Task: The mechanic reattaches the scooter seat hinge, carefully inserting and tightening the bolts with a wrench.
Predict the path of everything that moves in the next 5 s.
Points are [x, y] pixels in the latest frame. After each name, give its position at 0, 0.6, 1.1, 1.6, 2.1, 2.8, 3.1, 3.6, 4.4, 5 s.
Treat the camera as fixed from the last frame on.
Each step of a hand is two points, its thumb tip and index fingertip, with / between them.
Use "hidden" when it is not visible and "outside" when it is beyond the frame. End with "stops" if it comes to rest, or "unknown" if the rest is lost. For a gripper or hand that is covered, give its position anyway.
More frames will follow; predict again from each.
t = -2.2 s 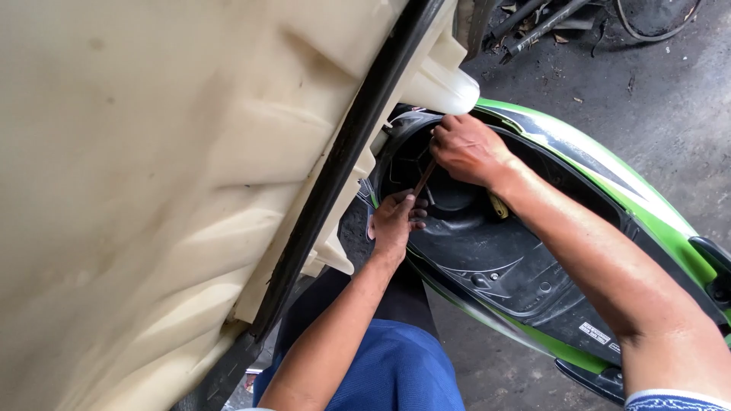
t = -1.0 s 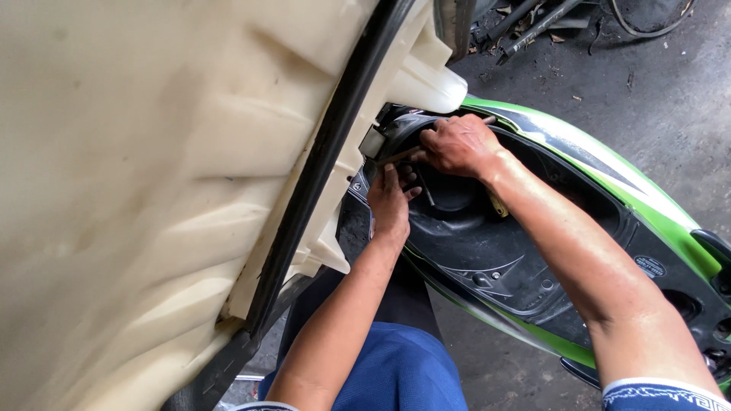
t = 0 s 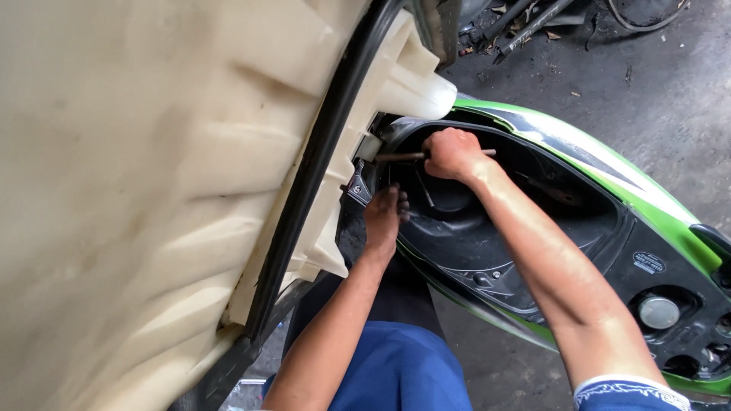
rusty T-handle wrench: [434, 155] [453, 159] [453, 153] [451, 151] stops
left hand: [393, 188]/[396, 184] [396, 211]/[396, 211] stops
right hand: [423, 163]/[430, 156] [451, 165]/[455, 161] [450, 160]/[455, 157] [449, 158]/[455, 153] [450, 158]/[458, 151] stops

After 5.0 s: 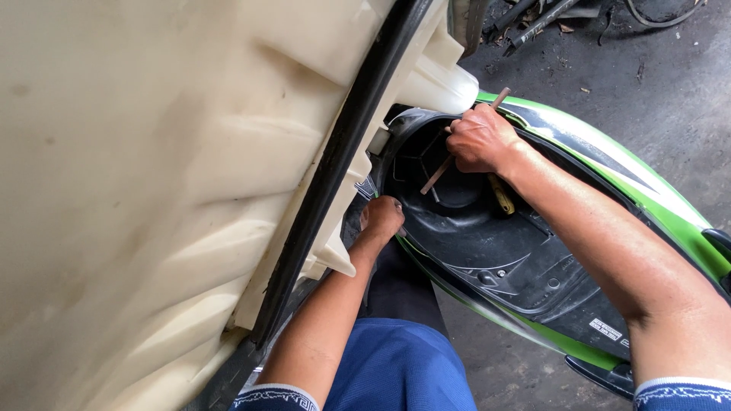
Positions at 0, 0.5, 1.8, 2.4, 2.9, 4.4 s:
rusty T-handle wrench: [463, 142] [460, 142] [444, 135] [459, 144] stops
left hand: [400, 209]/[401, 211] [400, 206]/[402, 208] [385, 149]/[388, 148] [422, 213]/[417, 212] [417, 215]/[416, 215] [415, 216]/[416, 216]
right hand: [463, 150]/[469, 143] [459, 148]/[465, 147] [424, 141]/[437, 128] [444, 149]/[455, 144] [456, 152]/[467, 154] [451, 144]/[464, 155]

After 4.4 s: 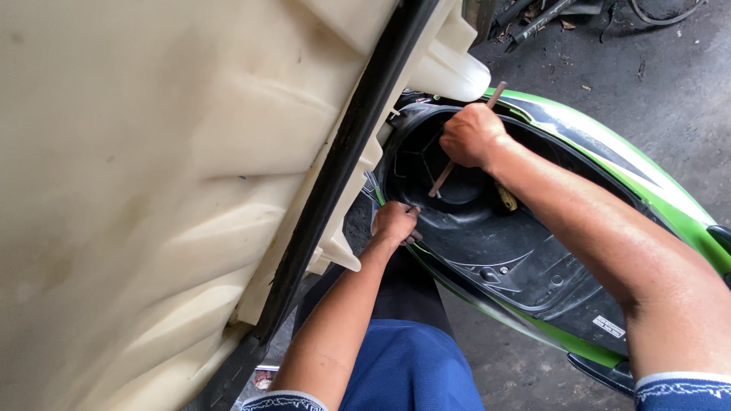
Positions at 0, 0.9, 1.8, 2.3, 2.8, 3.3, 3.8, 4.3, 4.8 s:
rusty T-handle wrench: [466, 140] [456, 134] [446, 132] [449, 128] [446, 133] [440, 124] [439, 118] [431, 144] [459, 215]
left hand: [418, 211]/[419, 211] [420, 210]/[418, 211] [421, 203]/[420, 209] [400, 140]/[407, 140] [402, 128]/[396, 130] [397, 119]/[401, 119] [398, 108]/[400, 108] [413, 203]/[407, 205] [409, 234]/[405, 212]
right hand: [456, 137]/[468, 148] [446, 131]/[453, 141] [427, 143]/[440, 135] [437, 127]/[454, 115] [435, 133]/[454, 124] [437, 125]/[455, 123] [433, 120]/[454, 120] [424, 145]/[433, 131] [461, 218]/[463, 213]

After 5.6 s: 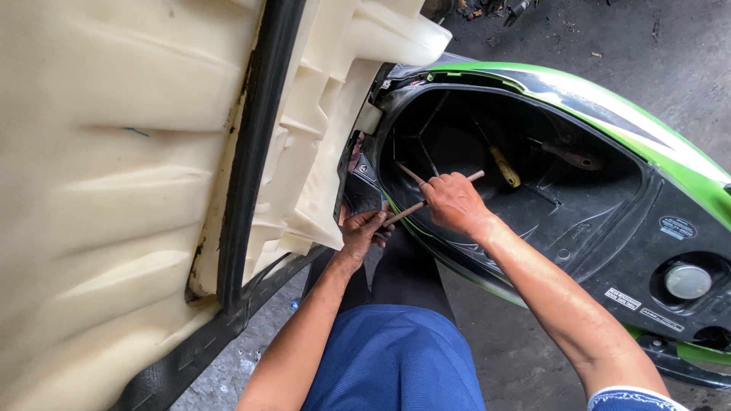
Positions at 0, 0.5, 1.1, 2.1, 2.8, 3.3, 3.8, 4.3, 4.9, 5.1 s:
rusty T-handle wrench: [428, 200] [403, 195] [404, 193] [418, 182] [428, 179] [425, 179] [384, 180] [386, 181] [386, 173] [386, 173]
left hand: [385, 213]/[390, 214] [374, 226]/[379, 223] [367, 205]/[372, 206] [377, 208]/[380, 198] [409, 230]/[407, 222] [409, 230]/[406, 223] [394, 219]/[397, 214] [387, 214]/[394, 222] [384, 214]/[397, 213] [382, 213]/[395, 213]
right hand: [430, 200]/[430, 193] [402, 190]/[400, 192] [396, 200]/[399, 180] [415, 196]/[415, 185] [422, 189]/[418, 185] [417, 188]/[414, 184] [371, 170]/[377, 187] [395, 186]/[409, 160] [379, 184]/[380, 180] [379, 183]/[381, 181]

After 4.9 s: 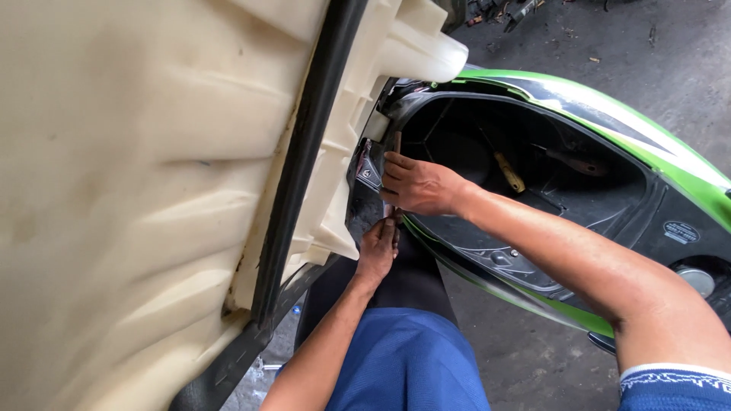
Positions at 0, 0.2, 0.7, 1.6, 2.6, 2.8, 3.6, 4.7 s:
rusty T-handle wrench: [393, 180] [393, 180] [395, 180] [394, 182] [395, 187] [396, 186] [396, 188] [419, 197]
left hand: [390, 220]/[403, 220] [388, 219]/[401, 219] [387, 221]/[397, 221] [385, 218]/[395, 223] [383, 223]/[389, 242] [383, 224]/[388, 241] [384, 218]/[392, 231] [409, 242]/[416, 237]
right hand: [387, 191]/[388, 188] [387, 191]/[389, 189] [388, 191]/[393, 193] [387, 202]/[390, 203] [385, 208]/[390, 205] [387, 210]/[388, 207] [386, 205]/[388, 207] [417, 202]/[419, 196]

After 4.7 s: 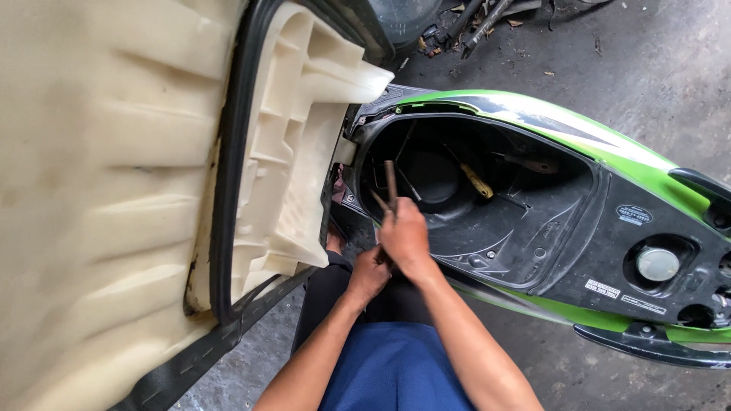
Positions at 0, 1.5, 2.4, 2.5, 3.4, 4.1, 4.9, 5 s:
rusty T-handle wrench: [393, 209] [470, 197] [461, 188] [464, 188] stops
Y-shaped steel socket wrench: [395, 163] [396, 171] [411, 195] [410, 196] [468, 213] [474, 209] [597, 203] [596, 182]
left hand: [391, 254]/[397, 248] [398, 169]/[394, 165] [409, 191]/[403, 185] [410, 193]/[402, 185] [414, 186]/[412, 177] [445, 220]/[445, 239] [444, 228]/[437, 201] [422, 235]/[411, 210]
right hand: [390, 213]/[391, 207] [466, 191]/[470, 186] [454, 187]/[463, 190] [457, 191]/[471, 190] [464, 196]/[451, 189] [474, 199]/[464, 180] [564, 199]/[573, 199] [574, 177]/[592, 180]

